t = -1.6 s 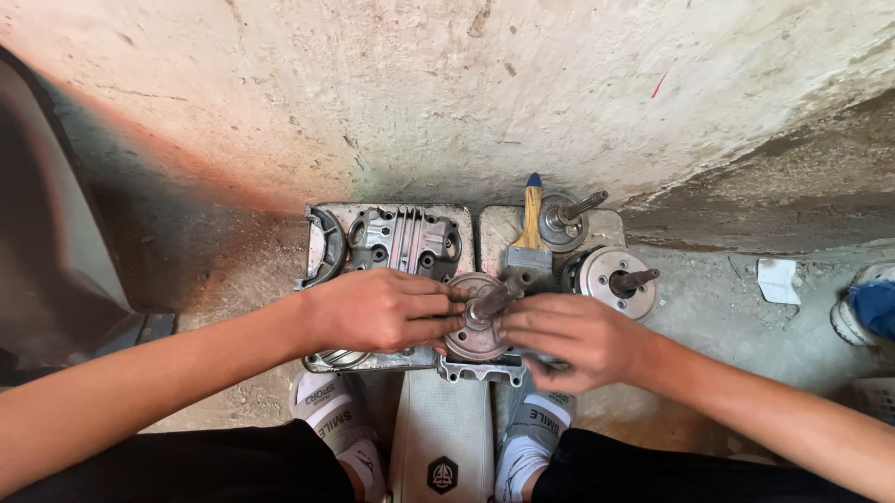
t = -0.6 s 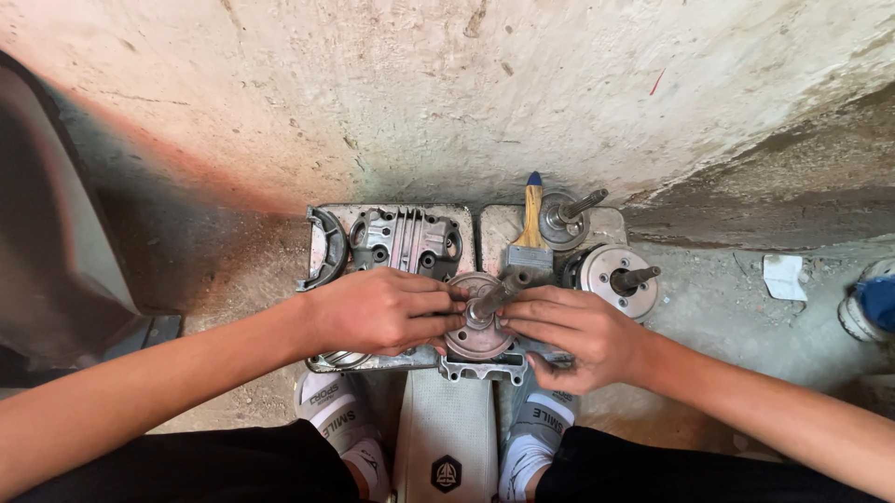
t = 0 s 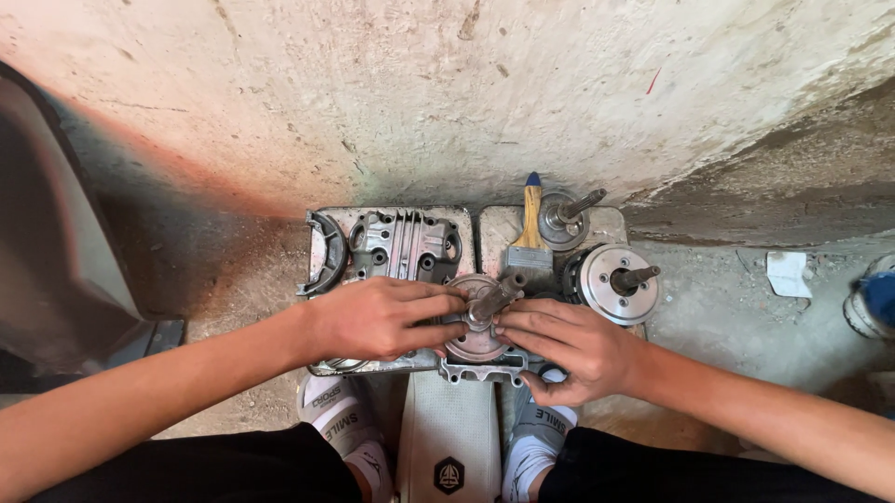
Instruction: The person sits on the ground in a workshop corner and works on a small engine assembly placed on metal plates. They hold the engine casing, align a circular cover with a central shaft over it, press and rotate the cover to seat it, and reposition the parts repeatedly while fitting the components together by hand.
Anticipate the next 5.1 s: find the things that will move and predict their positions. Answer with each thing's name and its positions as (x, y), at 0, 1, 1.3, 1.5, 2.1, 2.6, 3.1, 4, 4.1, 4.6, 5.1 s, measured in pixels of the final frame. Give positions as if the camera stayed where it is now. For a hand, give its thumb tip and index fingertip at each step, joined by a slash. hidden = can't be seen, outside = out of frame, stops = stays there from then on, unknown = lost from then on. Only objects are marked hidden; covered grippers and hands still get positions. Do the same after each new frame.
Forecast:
circular metal cover with central shaft: (477, 319) (475, 318) (475, 319) (477, 321) (472, 319) (473, 319) (472, 321) (465, 334) (463, 335) (462, 339) (463, 342)
left hand: (432, 353)/(461, 326) (435, 354)/(463, 325) (435, 356)/(461, 327) (435, 356)/(461, 329) (433, 352)/(458, 326) (421, 352)/(455, 329) (414, 352)/(454, 328) (421, 352)/(439, 330) (422, 352)/(440, 330) (423, 361)/(436, 333) (421, 363)/(432, 338)
right hand: (529, 368)/(504, 328) (529, 366)/(498, 330) (529, 378)/(496, 343) (530, 360)/(499, 330) (528, 385)/(489, 340) (524, 384)/(488, 346) (521, 373)/(490, 332) (522, 371)/(489, 327) (526, 372)/(488, 331) (513, 371)/(468, 316) (511, 363)/(469, 318)

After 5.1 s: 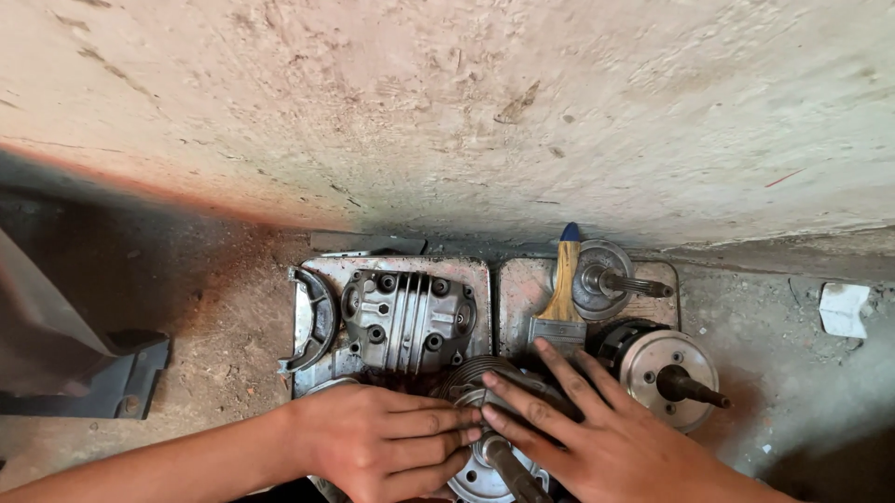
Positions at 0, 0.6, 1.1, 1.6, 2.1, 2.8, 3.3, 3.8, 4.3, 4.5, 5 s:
left hand: (437, 480)/(451, 449) (435, 481)/(451, 449) (442, 487)/(477, 464) (464, 485)/(505, 419) (483, 472)/(485, 421) (464, 479)/(486, 407) (470, 478)/(479, 411) (471, 476)/(480, 405) (470, 473)/(483, 411) (471, 476)/(480, 406) (472, 473)/(469, 408)
right hand: (545, 468)/(496, 411) (546, 474)/(494, 396) (548, 477)/(496, 398) (562, 501)/(519, 434) outside/(517, 422) (568, 497)/(519, 423) stops

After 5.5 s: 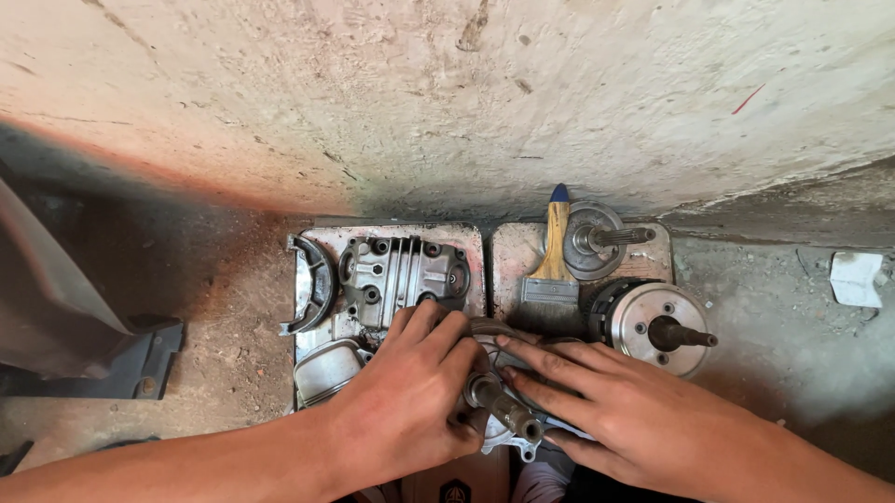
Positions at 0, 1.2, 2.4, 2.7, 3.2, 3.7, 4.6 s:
left hand: (466, 429)/(467, 368) (453, 426)/(467, 378) (466, 431)/(465, 361) (460, 434)/(460, 363) (463, 428)/(465, 376) (463, 416)/(482, 360) (423, 435)/(455, 382)
right hand: (555, 451)/(512, 376) (557, 449)/(511, 382) (555, 446)/(509, 374) (553, 448)/(509, 376) (553, 444)/(507, 375) (556, 443)/(506, 374) (543, 446)/(531, 396)

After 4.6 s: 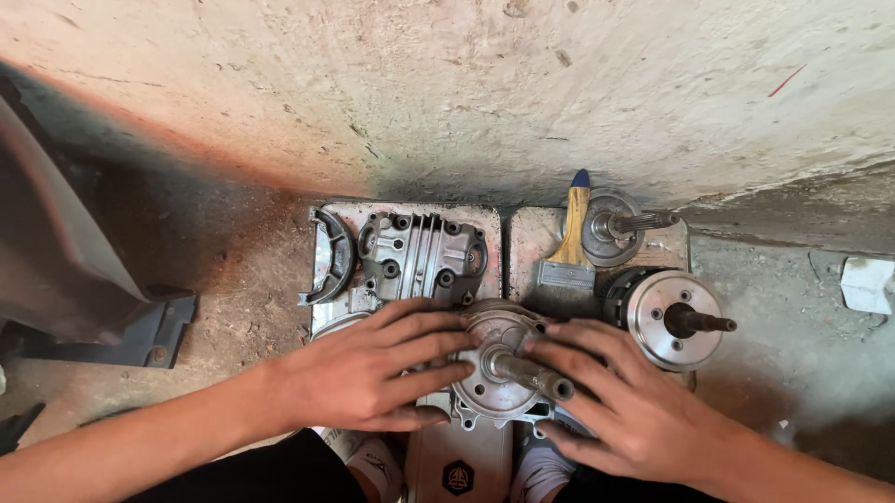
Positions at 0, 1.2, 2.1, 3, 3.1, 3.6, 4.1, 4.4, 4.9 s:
left hand: (435, 416)/(469, 365) (427, 399)/(475, 372) (432, 399)/(471, 373) (537, 415)/(527, 373) (540, 420)/(542, 380) (492, 396)/(545, 365) (484, 426)/(562, 397) (498, 416)/(564, 376) (446, 416)/(494, 315)
right hand: (553, 433)/(545, 381) (553, 424)/(539, 377) (558, 438)/(543, 394) (569, 450)/(552, 369) (571, 446)/(555, 370) (574, 414)/(546, 365) (565, 427)/(546, 392) (567, 427)/(558, 395) (567, 428)/(548, 392)

